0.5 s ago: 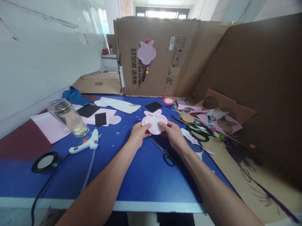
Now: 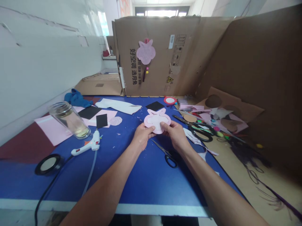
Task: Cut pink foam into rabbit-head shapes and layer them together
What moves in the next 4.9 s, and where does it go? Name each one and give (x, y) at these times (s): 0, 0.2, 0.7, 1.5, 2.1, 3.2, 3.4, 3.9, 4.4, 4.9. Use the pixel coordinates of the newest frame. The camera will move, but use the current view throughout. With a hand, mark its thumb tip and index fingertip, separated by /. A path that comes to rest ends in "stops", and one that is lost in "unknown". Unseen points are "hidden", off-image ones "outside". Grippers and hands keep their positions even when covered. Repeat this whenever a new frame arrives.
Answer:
layered pink foam rabbit-head cutouts: (157, 122) (157, 122) (157, 121) (157, 121) (155, 123) (153, 129) (155, 131) (156, 132) stops
left hand: (157, 127)/(155, 122) (157, 126)/(155, 120) (156, 125)/(155, 120) (151, 118)/(151, 118) (151, 120)/(151, 119) (150, 118)/(149, 120) (153, 121)/(153, 123) (154, 120)/(153, 124) (156, 123)/(153, 125) (153, 119)/(152, 125)

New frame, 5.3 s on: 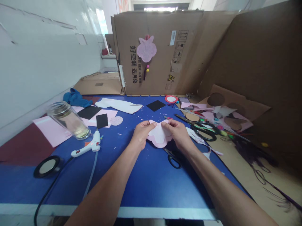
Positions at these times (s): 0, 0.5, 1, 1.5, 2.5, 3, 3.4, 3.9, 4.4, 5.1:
layered pink foam rabbit-head cutouts: (159, 134) (159, 135) (159, 134) (159, 134) (158, 134) (158, 134) (156, 132) (156, 133) (156, 136) (153, 130)
left hand: (159, 123)/(156, 125) (155, 121)/(154, 126) (154, 121)/(152, 124) (155, 121)/(154, 125) (159, 126)/(157, 125) (159, 125)/(157, 126) (157, 123)/(155, 124) (157, 123)/(154, 126) (157, 127)/(155, 127) (152, 122)/(149, 123)
right hand: (161, 123)/(163, 126) (161, 123)/(163, 127) (161, 123)/(163, 127) (161, 123)/(163, 127) (161, 123)/(161, 126) (162, 121)/(163, 126) (160, 124)/(161, 127) stops

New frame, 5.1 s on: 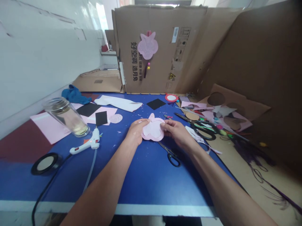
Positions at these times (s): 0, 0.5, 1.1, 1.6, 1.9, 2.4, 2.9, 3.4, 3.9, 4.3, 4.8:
layered pink foam rabbit-head cutouts: (153, 129) (153, 129) (154, 129) (156, 134) (156, 135) (156, 135) (157, 136) (158, 136) (159, 136) (160, 135) (163, 129)
left hand: (152, 120)/(149, 121) (152, 121)/(148, 121) (152, 121)/(149, 121) (156, 125)/(154, 126) (157, 126)/(155, 126) (157, 126)/(155, 127) (157, 127)/(156, 127) (158, 128)/(157, 128) (159, 126)/(157, 127) (156, 122)/(154, 124) (153, 125)/(151, 123)
right hand: (160, 125)/(160, 126) (160, 124)/(162, 128) (159, 124)/(160, 125) (159, 125)/(161, 128) (159, 126)/(161, 129) (159, 127)/(161, 130) (158, 126)/(161, 131) (159, 125)/(161, 129) (160, 125)/(162, 128) (161, 124)/(163, 127) (167, 119)/(168, 122)

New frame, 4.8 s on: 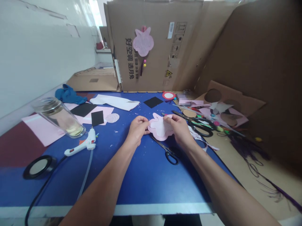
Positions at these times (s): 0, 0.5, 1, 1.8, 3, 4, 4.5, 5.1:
left hand: (150, 123)/(148, 121) (152, 125)/(151, 124) stops

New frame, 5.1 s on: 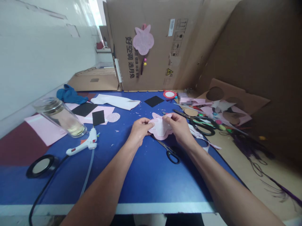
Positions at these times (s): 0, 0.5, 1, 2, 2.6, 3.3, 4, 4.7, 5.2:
layered pink foam rabbit-head cutouts: (160, 127) (158, 131) (157, 132) (152, 125) (152, 127) (156, 120) (153, 122) (145, 117) (146, 119)
small black-handled scissors: (168, 151) (168, 151) (168, 151) (168, 151) (168, 151) (168, 151) (168, 151) (168, 149) (175, 129)
left hand: (156, 123)/(151, 123) (155, 122)/(154, 123) (157, 122)/(156, 122) (150, 116)/(146, 118) (150, 118)/(148, 119) (151, 118)/(150, 118) (149, 118)/(147, 119) (139, 115)/(138, 114) (142, 116)/(139, 116)
right hand: (164, 117)/(165, 119) (159, 120)/(161, 123) (159, 120)/(161, 123) (157, 122)/(157, 121) (157, 125)/(157, 124) (161, 120)/(162, 120) (159, 120)/(162, 119) (156, 142)/(158, 141) (172, 126)/(170, 127)

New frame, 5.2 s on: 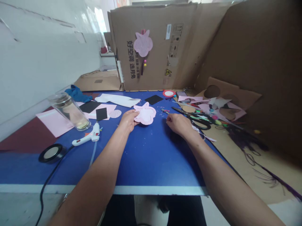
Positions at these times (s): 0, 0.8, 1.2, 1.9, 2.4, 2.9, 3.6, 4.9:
layered pink foam rabbit-head cutouts: (145, 114) (150, 118) (151, 118) (151, 118) (151, 118) (151, 117) (147, 115) (149, 119)
left hand: (142, 112)/(139, 112) (146, 115)/(144, 115) (148, 114)/(145, 115) (149, 115)/(146, 116) (148, 114)/(146, 115) (147, 114)/(145, 115) (143, 112)/(143, 116) (143, 115)/(143, 118)
right hand: (170, 121)/(168, 122) (167, 120)/(166, 120) stops

